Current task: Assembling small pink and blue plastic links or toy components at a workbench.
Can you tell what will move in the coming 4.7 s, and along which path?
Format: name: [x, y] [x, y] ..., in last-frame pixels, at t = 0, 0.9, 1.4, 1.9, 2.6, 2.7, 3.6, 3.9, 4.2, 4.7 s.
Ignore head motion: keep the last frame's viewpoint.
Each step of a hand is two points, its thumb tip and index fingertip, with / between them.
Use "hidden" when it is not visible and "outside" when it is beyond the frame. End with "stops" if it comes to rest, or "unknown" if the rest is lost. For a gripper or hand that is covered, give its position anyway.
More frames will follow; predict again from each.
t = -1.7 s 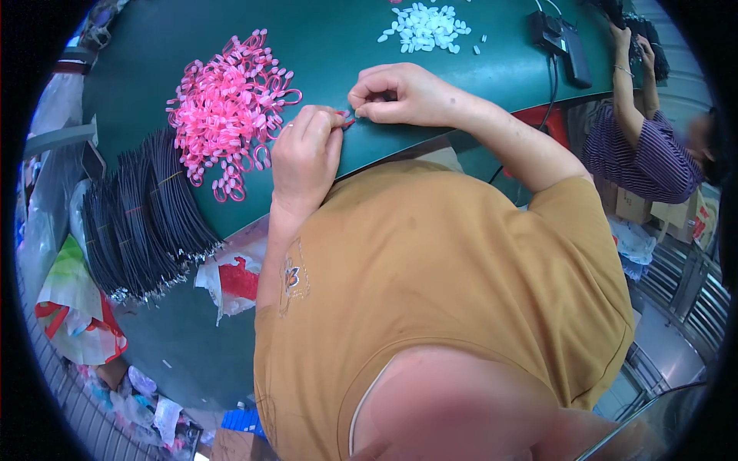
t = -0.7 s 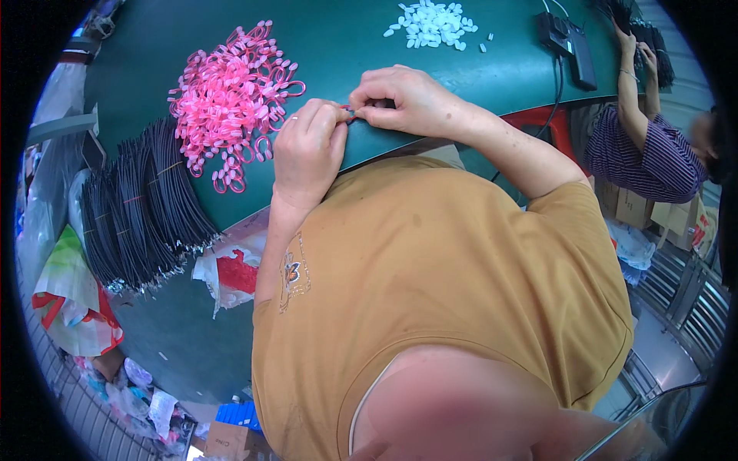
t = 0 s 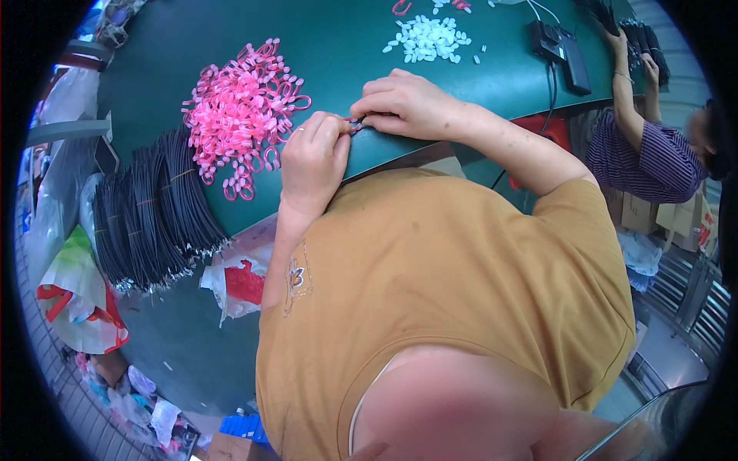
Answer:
pink plastic loop: [354, 124] [296, 66] hidden hidden hidden hidden hidden hidden hidden hidden
pink plastic loop: hidden outside outside [330, 96] [352, 114] [354, 119] [342, 108] [347, 125] [339, 122] [346, 122]
small pale blue plastic clip: hidden hidden hidden hidden [383, 51] [384, 50] [369, 77] [364, 86] [352, 101] [347, 112]
left hand: [340, 131]/[341, 130] [341, 129]/[337, 119] [346, 129]/[347, 125] [339, 121]/[328, 101] [347, 130]/[345, 122] [347, 134]/[346, 126] [335, 131]/[336, 123] [340, 130]/[340, 123] [329, 128]/[331, 117] [332, 126]/[333, 118]
right hand: [370, 126]/[358, 121] [312, 81]/[307, 69] outside [340, 94]/[332, 107] [393, 58]/[391, 51] [389, 50]/[388, 42] [385, 75]/[381, 70] [374, 83]/[369, 79] [357, 99]/[352, 97] [354, 110]/[348, 105]

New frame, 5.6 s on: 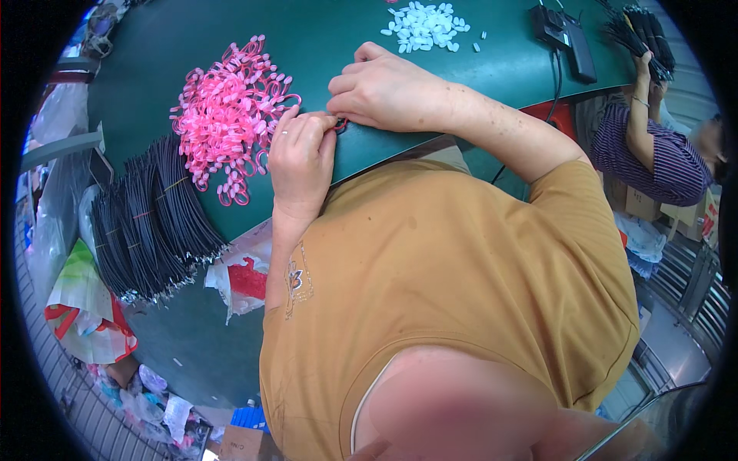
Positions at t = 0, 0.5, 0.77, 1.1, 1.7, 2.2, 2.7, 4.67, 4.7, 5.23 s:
pink plastic loop: [340, 124] [336, 121] [337, 121] [340, 125] [343, 122] [341, 122] [339, 124] [319, 104] [318, 103] [297, 102]
small pale blue plastic clip: hidden hidden hidden hidden hidden hidden [341, 120] hidden hidden [290, 112]
left hand: [329, 126]/[330, 123] [324, 123]/[326, 119] [322, 123]/[322, 120] [330, 126]/[331, 123] [330, 125]/[332, 123] [329, 124]/[329, 124] [328, 124]/[328, 124] [322, 124]/[311, 114] [320, 124]/[309, 114] [277, 123]/[288, 109]
right hand: [343, 118]/[342, 112] [352, 89]/[343, 85] [341, 108]/[333, 107] [341, 120]/[349, 118] [376, 39]/[369, 33] [391, 45]/[387, 41] [352, 122]/[343, 117] [326, 111]/[319, 114] [325, 112]/[317, 115] [304, 119]/[293, 111]

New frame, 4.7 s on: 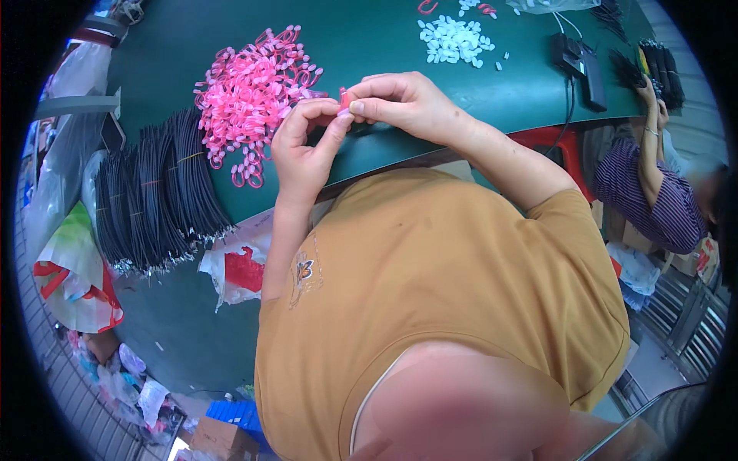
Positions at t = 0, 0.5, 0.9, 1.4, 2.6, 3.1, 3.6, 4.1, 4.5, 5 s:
pink plastic loop: [346, 99] [327, 95] [326, 92] [329, 99] [319, 96] stops
pink plastic loop: [428, 7] [428, 7] [428, 7] [428, 7] [398, 11] [423, 142] [398, 138] [373, 125] [376, 123] [371, 127]
left hand: [345, 119]/[336, 108] [304, 111]/[317, 100] [313, 110]/[307, 97] [331, 117]/[320, 105] [361, 131]/[365, 120] [381, 144]/[401, 128] [380, 138]/[394, 126] [354, 127]/[356, 119] stops
right hand: [353, 107]/[343, 110] [332, 111]/[321, 102] [333, 94]/[320, 103] [331, 106]/[324, 113] [411, 16]/[399, 6] [406, 127]/[404, 148] [395, 125]/[391, 140] [431, 64]/[430, 58] [430, 64]/[434, 57] [390, 103]/[388, 99]

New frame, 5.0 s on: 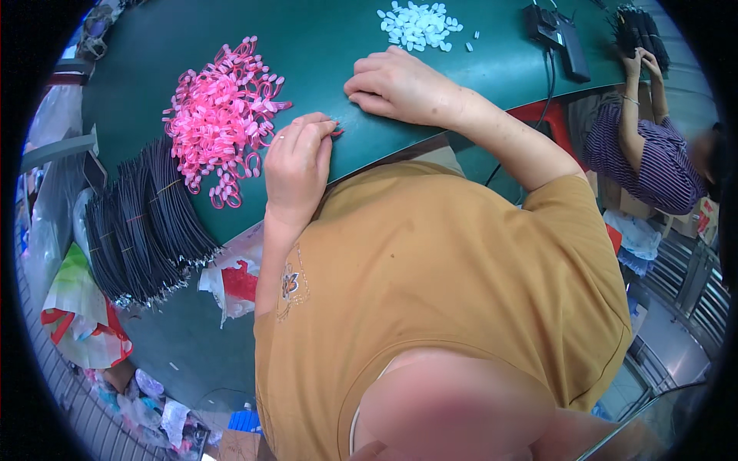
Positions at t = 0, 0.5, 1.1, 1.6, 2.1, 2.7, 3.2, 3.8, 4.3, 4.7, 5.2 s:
small pale blue plastic clip: [351, 100] [343, 111] hidden hidden [335, 124] [336, 124] hidden hidden hidden hidden hidden
right hand: [358, 100]/[356, 96] [349, 112]/[343, 106] [340, 128]/[335, 125] [338, 131]/[340, 124] [400, 57]/[397, 54] [356, 122]/[347, 117] [349, 135]/[339, 130] [351, 136]/[340, 129] [346, 139]/[343, 134] [263, 104]/[241, 87] outside

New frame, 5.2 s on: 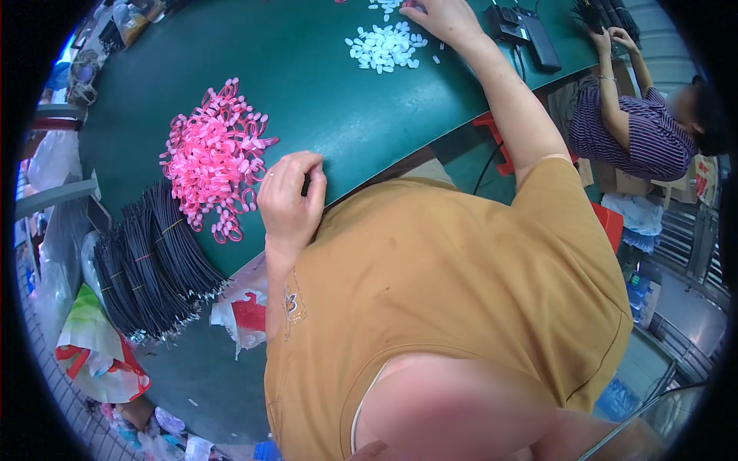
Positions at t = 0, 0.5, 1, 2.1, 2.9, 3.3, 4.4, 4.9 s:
pink plastic loop: [409, 5] [320, 164] stops
small pale blue plastic clip: hidden hidden hidden [349, 90] [350, 95] [332, 129] [323, 152] [322, 154]
left hand: [315, 166]/[315, 161] [307, 167]/[305, 151] [306, 162]/[311, 144] [314, 168]/[318, 159] [316, 168]/[319, 158] [316, 168]/[317, 162] stops
right hand: [407, 10]/[417, 4] [322, 164]/[295, 148] [368, 54]/[364, 47] [369, 80]/[359, 73] [352, 89]/[345, 83] [339, 123]/[330, 120] [333, 149]/[328, 149] [331, 150]/[324, 149]

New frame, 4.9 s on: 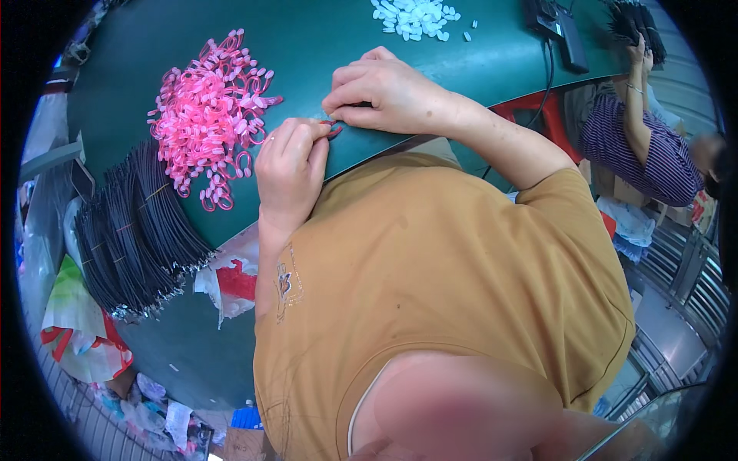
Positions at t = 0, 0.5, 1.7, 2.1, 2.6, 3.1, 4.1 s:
right hand: [340, 116]/[332, 114] [339, 118]/[332, 116] [335, 125]/[333, 122] [335, 131]/[343, 130] [384, 42]/[377, 36] [378, 38]/[373, 31] [345, 137]/[336, 129]

